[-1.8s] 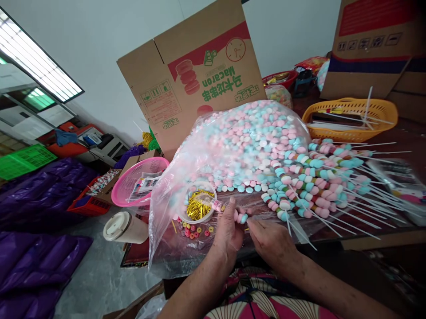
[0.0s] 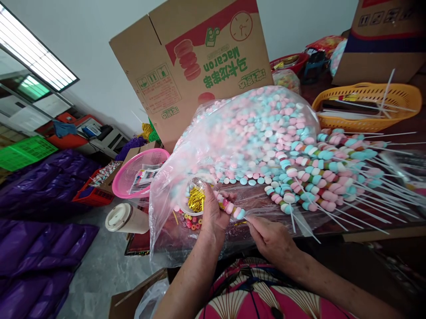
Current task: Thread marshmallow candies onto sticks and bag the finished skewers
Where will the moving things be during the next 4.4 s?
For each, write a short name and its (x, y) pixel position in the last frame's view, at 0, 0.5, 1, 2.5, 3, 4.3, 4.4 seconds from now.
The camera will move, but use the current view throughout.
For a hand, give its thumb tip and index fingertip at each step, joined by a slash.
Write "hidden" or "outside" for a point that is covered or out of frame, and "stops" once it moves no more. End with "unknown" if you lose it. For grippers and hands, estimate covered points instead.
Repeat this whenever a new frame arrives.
pastel marshmallow skewer: (230, 208) (231, 208) (232, 203) (225, 196) (229, 191) (220, 201) (221, 202)
clear printed candy bag: (214, 196) (216, 195) (220, 193) (217, 190) (222, 185) (212, 194) (212, 194)
left hand: (202, 182)/(221, 187) (203, 188)/(225, 189) (232, 186)/(237, 190) (226, 178)/(226, 189) (212, 178)/(221, 180) (210, 182)/(220, 184) (212, 184)/(224, 193)
right hand: (253, 223)/(242, 218) (255, 228)/(244, 220) (251, 218)/(247, 224) (249, 223)/(256, 238) (255, 223)/(256, 233) (245, 230)/(253, 245) (245, 229)/(256, 243)

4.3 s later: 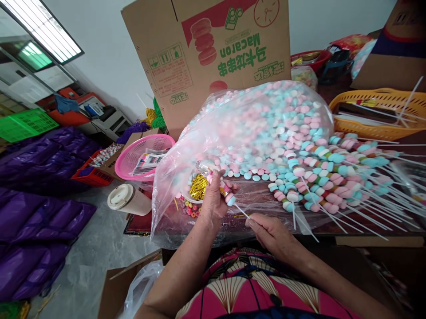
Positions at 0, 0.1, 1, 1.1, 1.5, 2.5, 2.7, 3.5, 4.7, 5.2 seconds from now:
pastel marshmallow skewer: (224, 191) (225, 192) (223, 196) (223, 197) (222, 197) (229, 187) (236, 186) (238, 205) (213, 244) (205, 239)
clear printed candy bag: (217, 183) (217, 183) (215, 190) (216, 191) (217, 189) (226, 185) (234, 184) (237, 205) (212, 246) (204, 241)
left hand: (217, 171)/(226, 174) (218, 173)/(230, 183) (208, 171)/(214, 178) (210, 171)/(217, 181) (217, 171)/(223, 181) (247, 191)/(245, 197) (237, 186)/(247, 193) (237, 216)/(238, 211) (220, 212)/(217, 216) (207, 236)/(212, 234)
right hand: (247, 221)/(254, 235) (248, 219)/(256, 234) (259, 224)/(256, 227) (255, 225)/(253, 229) (243, 225)/(242, 240) (249, 208)/(245, 216) (252, 208)/(249, 217) (258, 206)/(268, 217) (233, 220)/(221, 216) (207, 221)/(217, 232)

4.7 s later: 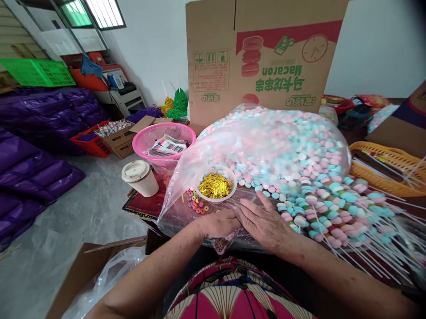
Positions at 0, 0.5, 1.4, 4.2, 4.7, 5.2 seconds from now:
pastel marshmallow skewer: (224, 241) (217, 234) (206, 223) (283, 189) hidden hidden
clear printed candy bag: (222, 243) (216, 236) (205, 225) (285, 187) hidden hidden
left hand: (237, 213)/(234, 215) (217, 232)/(220, 232) (212, 201)/(214, 207) unknown
right hand: (248, 224)/(236, 217) (220, 218)/(228, 232) (217, 204)/(207, 198) (267, 206)/(272, 218) unknown

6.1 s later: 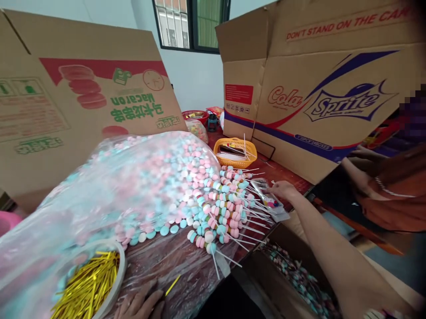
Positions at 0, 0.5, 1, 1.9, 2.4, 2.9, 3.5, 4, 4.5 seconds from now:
thick stack of printed candy bags: (270, 200) (274, 197) (279, 189) outside outside outside outside outside outside
right hand: (271, 183)/(275, 186) (266, 190)/(268, 186) (272, 187)/(272, 174) (152, 302)/(140, 286) (144, 307)/(136, 286) (149, 307)/(136, 302) outside/(130, 318) (155, 312)/(139, 306) outside

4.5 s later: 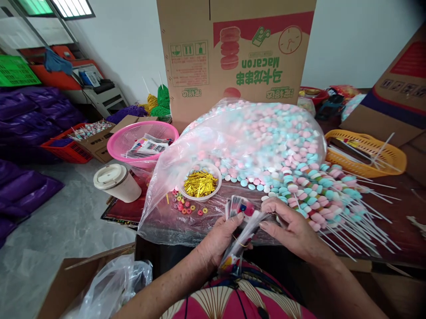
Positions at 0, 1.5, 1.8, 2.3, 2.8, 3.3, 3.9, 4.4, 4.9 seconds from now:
thick stack of printed candy bags: (237, 234) (231, 240) (216, 222) (273, 194) (394, 227) stops
thin stack of printed candy bags: (250, 227) (249, 204) (248, 207) (250, 193) (246, 200) (241, 203) (240, 195) (240, 197) (240, 201)
left hand: (245, 215)/(250, 226) (240, 223)/(247, 229) (220, 207)/(230, 211) (249, 186)/(251, 178) (242, 203)/(245, 192) (234, 212)/(233, 201) (233, 204)/(234, 196) (236, 203)/(233, 194) (234, 206)/(236, 204)
right hand: (262, 221)/(262, 219) (269, 185)/(263, 183) (242, 193)/(237, 196) (281, 198)/(277, 189) (400, 211)/(406, 215) (258, 206)/(254, 210) (251, 196)/(248, 197) unknown

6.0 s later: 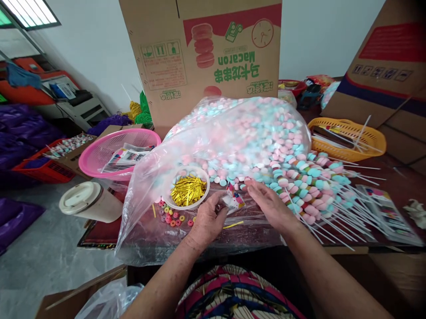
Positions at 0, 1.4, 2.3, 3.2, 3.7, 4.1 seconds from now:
clear printed candy bag: hidden (232, 197) (239, 206) (207, 184) (206, 180) (196, 186)
pastel marshmallow skewer: hidden (286, 187) (259, 211) (218, 196) (213, 189) (207, 197)
left hand: (226, 209)/(229, 195) (217, 206)/(223, 211) (225, 198)/(219, 213) (218, 172)/(220, 185) (210, 182)/(219, 184) (186, 162)/(191, 168)
right hand: (243, 191)/(237, 190) (292, 190)/(290, 198) (297, 217)/(284, 216) (242, 219)/(241, 233) (239, 220)/(246, 237) (243, 231)/(245, 246)

